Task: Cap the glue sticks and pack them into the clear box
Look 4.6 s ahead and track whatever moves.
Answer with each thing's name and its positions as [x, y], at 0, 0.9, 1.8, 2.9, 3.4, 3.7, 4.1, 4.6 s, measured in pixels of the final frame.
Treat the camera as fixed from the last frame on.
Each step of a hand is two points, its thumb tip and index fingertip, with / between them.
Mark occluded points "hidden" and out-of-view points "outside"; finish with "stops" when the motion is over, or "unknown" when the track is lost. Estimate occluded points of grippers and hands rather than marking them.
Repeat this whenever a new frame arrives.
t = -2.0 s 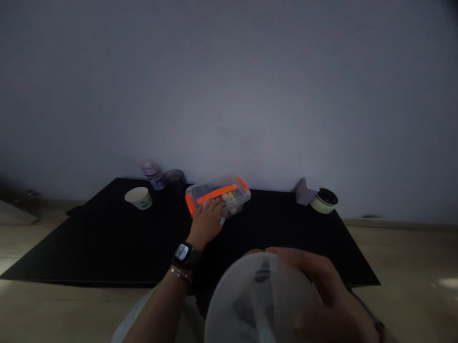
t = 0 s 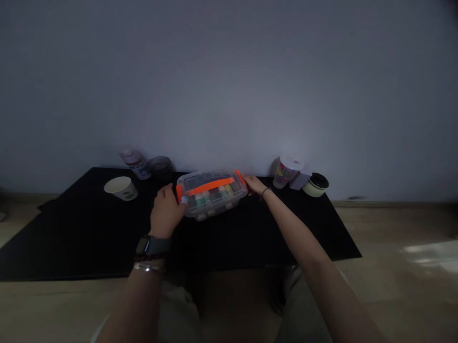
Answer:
clear box with orange latches: [212, 199] [216, 202] [208, 197] [204, 201] stops
clear lid with orange handle: [210, 187] [209, 192] [294, 211] [302, 215] stops
green glue stick: hidden hidden [219, 197] [215, 194] [253, 234] [254, 244] [246, 233] [248, 223]
white glue cap: hidden hidden [217, 191] [210, 185] [260, 219] [266, 224] [259, 217] hidden
left hand: [185, 198]/[175, 186] [177, 205]/[180, 206] [171, 204]/[164, 192] [215, 215]/[217, 213] [258, 234]/[258, 235] [264, 234]/[262, 245] [253, 224]/[255, 233] [253, 231]/[250, 216]
right hand: [239, 174]/[241, 187] [206, 196]/[214, 188] [284, 206]/[293, 207] [206, 183]/[211, 177] [251, 218]/[260, 220] [257, 219]/[266, 225] [258, 217]/[260, 215] [245, 220]/[249, 220]

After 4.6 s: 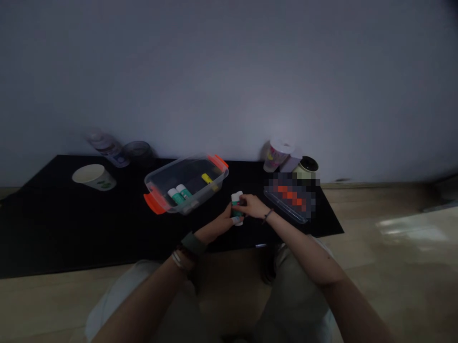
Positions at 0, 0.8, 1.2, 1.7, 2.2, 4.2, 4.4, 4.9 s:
green glue stick: [237, 208] [262, 193] stops
green glue stick: [185, 193] [185, 193] [185, 193] [185, 193] [185, 193] [239, 225] [226, 244] [223, 203]
yellow glue stick: [209, 181] [200, 182] [215, 197] [240, 221] [231, 227] hidden [255, 220] [255, 220]
yellow glue cap: [205, 176] hidden hidden [248, 210] [307, 171] [245, 179] stops
white glue cap: [180, 189] [180, 189] [180, 189] [180, 189] [180, 189] [249, 208] hidden hidden
left hand: [242, 216]/[238, 201] [221, 213]/[222, 198] [221, 207]/[217, 192] [245, 221]/[241, 228] [234, 221]/[235, 236] [240, 217]/[242, 230] [230, 218]/[234, 239] [223, 210]/[219, 207]
right hand: [233, 205]/[238, 205] [196, 177]/[194, 173] unknown

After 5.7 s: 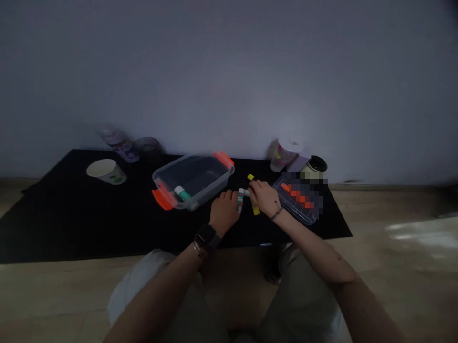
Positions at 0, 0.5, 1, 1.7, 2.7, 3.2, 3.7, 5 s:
green glue stick: [184, 195] [198, 184] [215, 170] [232, 245] [229, 190] [234, 198] stops
white glue cap: [179, 190] [199, 171] [219, 152] [315, 170] [252, 185] stops
left hand: [238, 203]/[236, 196] [221, 215]/[223, 213] [228, 203]/[222, 190] [235, 222]/[238, 242] [228, 195]/[224, 188] [239, 232]/[237, 233] [216, 198]/[210, 227] [232, 178]/[227, 196]

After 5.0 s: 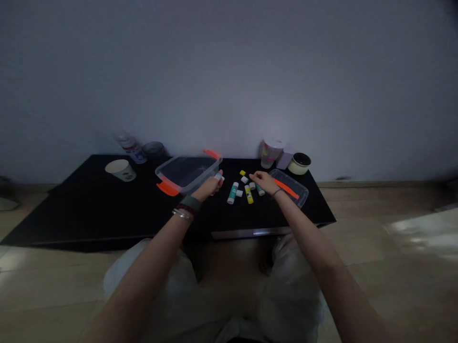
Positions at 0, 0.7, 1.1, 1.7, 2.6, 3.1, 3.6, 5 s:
green glue stick: [233, 192] [234, 188] [235, 189] [236, 185] [237, 187] [237, 188] [230, 178] [234, 187]
white glue cap: [239, 193] [241, 189] [249, 171] [243, 175] [244, 180] [242, 178] [228, 166] [229, 180]
left hand: [224, 170]/[220, 185] [237, 194]/[233, 190] [236, 193]/[234, 192] [240, 182]/[240, 184] [243, 188]/[240, 193] [238, 192]/[237, 186] [228, 170]/[237, 175] [231, 171]/[233, 176]
right hand: [247, 175]/[254, 182] [239, 192]/[241, 190] [248, 168]/[248, 169] [243, 171]/[243, 172] [240, 175]/[247, 185] [239, 178]/[242, 187] [227, 187]/[229, 182] [228, 196]/[233, 196]

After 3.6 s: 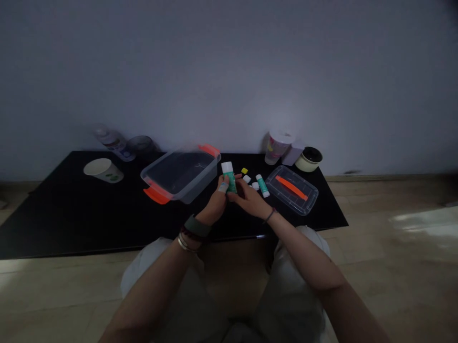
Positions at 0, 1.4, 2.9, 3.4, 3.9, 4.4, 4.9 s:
green glue stick: [230, 183] [235, 195] hidden hidden [181, 192] stops
green glue stick: [221, 188] [221, 188] [221, 188] [221, 188] [225, 187] [225, 187] [235, 183]
white glue cap: [227, 168] [229, 185] hidden hidden [173, 186] stops
white glue cap: [255, 186] [255, 186] [255, 186] [255, 186] [255, 186] [253, 184] [248, 173]
left hand: [228, 174]/[238, 177] [231, 177]/[234, 181] [191, 174]/[180, 173] unknown
right hand: [227, 193]/[229, 186] [228, 203]/[234, 203] [240, 174]/[237, 179] [245, 168]/[241, 175] [258, 170]/[259, 172] [254, 187]/[253, 182] [245, 171]/[251, 172]

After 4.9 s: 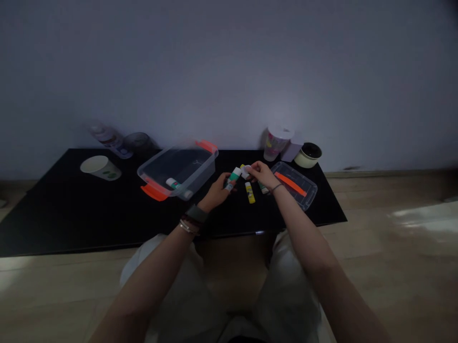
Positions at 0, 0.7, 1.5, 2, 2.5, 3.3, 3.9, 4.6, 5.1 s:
green glue stick: [233, 179] [234, 178] [235, 188] [240, 189] [240, 190] [239, 193] [242, 203] [242, 194] [238, 187]
white glue cap: [247, 170] [240, 166] [229, 182] [235, 186] [235, 187] [233, 189] [234, 193] [235, 187] [232, 178]
left hand: [235, 182]/[234, 177] [239, 180]/[237, 175] [225, 173]/[235, 176] [233, 182]/[235, 189] [235, 184]/[236, 191] [235, 185]/[236, 192] [237, 187]/[236, 194] [239, 187]/[238, 191] [238, 184]/[234, 176]
right hand: [244, 167]/[250, 169] [235, 174]/[238, 175] [226, 194]/[229, 186] [238, 192]/[241, 189] [239, 193]/[242, 190] [227, 205]/[237, 206] [228, 211]/[236, 206] [230, 205]/[239, 207] [226, 195]/[229, 187]

